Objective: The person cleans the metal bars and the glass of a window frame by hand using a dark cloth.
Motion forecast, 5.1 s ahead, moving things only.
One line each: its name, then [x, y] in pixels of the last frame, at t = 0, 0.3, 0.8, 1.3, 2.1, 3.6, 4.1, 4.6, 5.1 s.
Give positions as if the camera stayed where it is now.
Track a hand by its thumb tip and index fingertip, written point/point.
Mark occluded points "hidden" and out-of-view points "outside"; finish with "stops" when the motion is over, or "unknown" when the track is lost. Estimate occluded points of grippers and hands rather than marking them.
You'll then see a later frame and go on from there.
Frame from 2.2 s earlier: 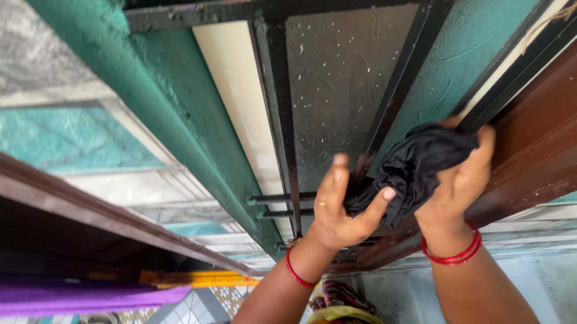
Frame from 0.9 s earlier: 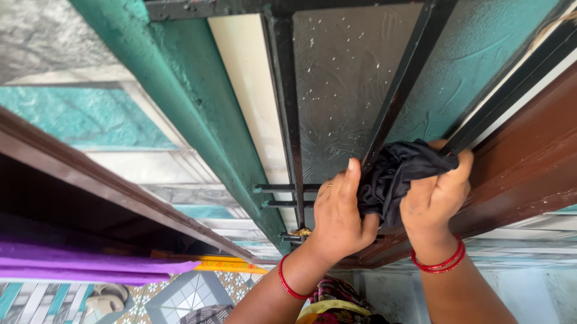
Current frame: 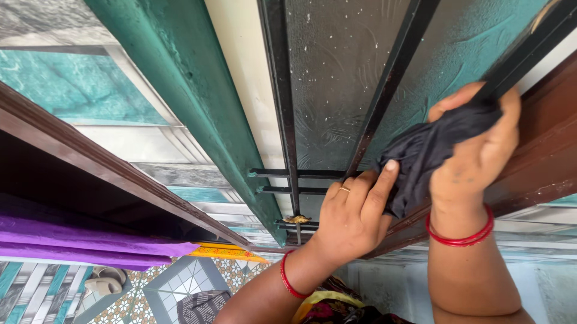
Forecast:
dark cleaning cloth: [424, 151] [391, 183] [459, 103] [399, 176] [430, 115] [393, 191] [511, 191] [458, 126] [541, 109]
left hand: [382, 210]/[389, 165] [376, 235]/[377, 193] [402, 168]/[429, 135] [391, 217]/[388, 199] [387, 148]/[356, 93] [390, 204]/[373, 185] [452, 242]/[434, 204] [454, 163]/[439, 122] [480, 176]/[489, 132]
right hand: [477, 117]/[459, 111] [413, 159]/[424, 149] [524, 37]/[529, 17] [428, 155]/[438, 137] [491, 71]/[503, 50] [416, 168]/[438, 134] [487, 167]/[530, 113] [553, 27]/outside outside

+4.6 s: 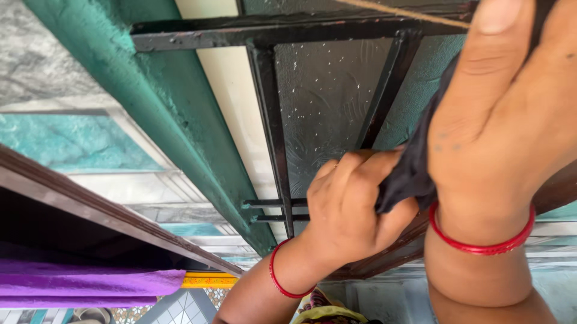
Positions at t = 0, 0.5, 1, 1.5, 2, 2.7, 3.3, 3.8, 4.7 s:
dark cleaning cloth: [417, 160] [490, 141] [414, 173] [273, 61] [421, 38] [544, 100] [570, 54] [538, 134] [519, 181]
left hand: [419, 193]/[400, 157] [446, 201]/[447, 162] [400, 235]/[391, 193] [378, 188]/[335, 163] [377, 194]/[360, 164] [430, 164]/[491, 132] [439, 195]/[444, 146] [541, 147]/outside [461, 248]/[466, 235]
right hand: [488, 71]/[521, 2] [572, 99]/[573, 44] [530, 125]/[536, 75] [484, 87]/[470, 40] [448, 79]/[424, 30] outside outside outside outside

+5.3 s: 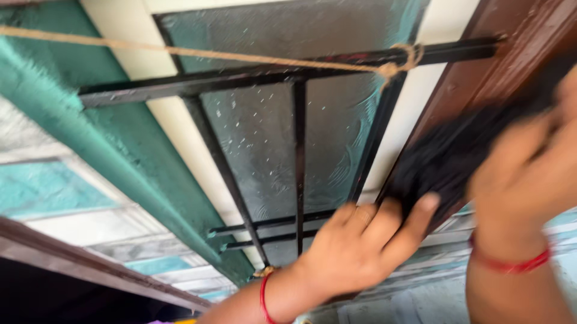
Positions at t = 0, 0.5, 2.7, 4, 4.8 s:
dark cleaning cloth: [455, 153] [308, 108] [60, 242] [101, 214] [132, 251]
left hand: [399, 229]/[426, 197] [268, 202]/[270, 163] [105, 245]/[85, 233] [152, 233]/[125, 216] [170, 268]/[163, 261]
right hand: [512, 155]/[543, 110] [369, 70]/[364, 13] outside outside [111, 180]/[42, 154]

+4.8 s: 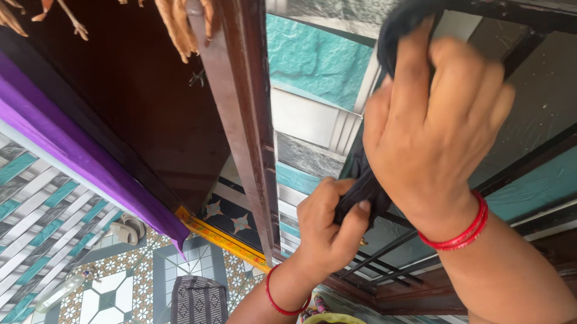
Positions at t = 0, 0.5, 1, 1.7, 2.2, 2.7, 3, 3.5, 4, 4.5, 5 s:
dark cleaning cloth: [368, 171] [359, 204] [294, 69] [392, 67] [357, 146] [362, 125] [359, 139] [433, 81] [427, 97] [449, 54] [405, 99]
left hand: [362, 202]/[358, 192] [314, 212]/[311, 203] [460, 52]/outside [439, 80]/[479, 43] [382, 155]/[393, 155] [398, 137]/[411, 102] [382, 158]/[393, 138] [477, 152]/[442, 81] [464, 194]/[424, 102] outside/[531, 24] [448, 158]/[409, 121]
right hand: [410, 99]/[418, 45] [401, 202]/[415, 181] [462, 163]/[488, 141] [466, 166]/[465, 147] [453, 173]/[445, 158] [442, 172]/[441, 162] [434, 178]/[437, 166] [432, 179]/[441, 178] [442, 184]/[447, 179] [431, 193]/[437, 184] [437, 192]/[439, 190]

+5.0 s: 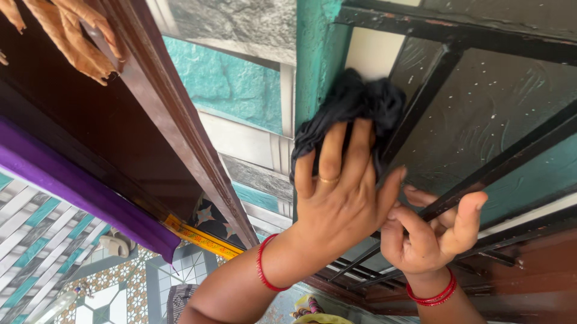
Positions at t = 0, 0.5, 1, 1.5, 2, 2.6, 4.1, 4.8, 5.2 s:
dark cleaning cloth: [352, 112] [375, 86] [426, 95] [444, 102] [408, 153] [500, 103] [448, 119] [440, 127] [455, 113]
left hand: [400, 172]/[358, 135] [464, 179]/[384, 104] [453, 186]/[418, 79] [378, 137]/[403, 73] [386, 219]/[393, 139] [468, 111]/[446, 20] [392, 154]/[409, 84] [381, 175]/[420, 101] [368, 147]/[413, 74]
right hand: [401, 204]/[403, 202] [385, 206]/[400, 199] [393, 209]/[387, 201] [395, 210]/[391, 204] [401, 212]/[414, 210] [399, 220]/[404, 216] [401, 239]/[405, 222] [400, 228]/[404, 219] [401, 237]/[401, 222]

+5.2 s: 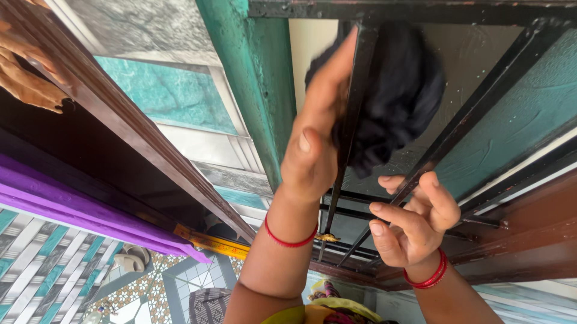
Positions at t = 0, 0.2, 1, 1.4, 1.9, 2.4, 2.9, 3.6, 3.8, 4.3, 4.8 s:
dark cleaning cloth: [388, 92] [373, 127] [427, 97] [416, 100] [431, 92] [449, 82] [401, 143] [468, 73] [504, 99] [533, 92] [512, 80]
left hand: [307, 138]/[349, 59] [323, 159]/[359, 107] [303, 50]/[387, 14] [371, 118]/[379, 81] [363, 155]/[348, 140] [365, 160]/[357, 149] [359, 165]/[355, 154] [366, 168]/[358, 156] [369, 167]/[361, 156] [371, 172]/[359, 165] [372, 179]/[360, 170]
right hand: [378, 219]/[376, 204] [380, 216]/[384, 198] [459, 239]/[447, 179] [489, 191]/[417, 141] outside/[479, 63] outside [442, 190]/[395, 174] [533, 112]/outside [476, 158]/[510, 120] [526, 132]/[569, 86] outside/[575, 79]

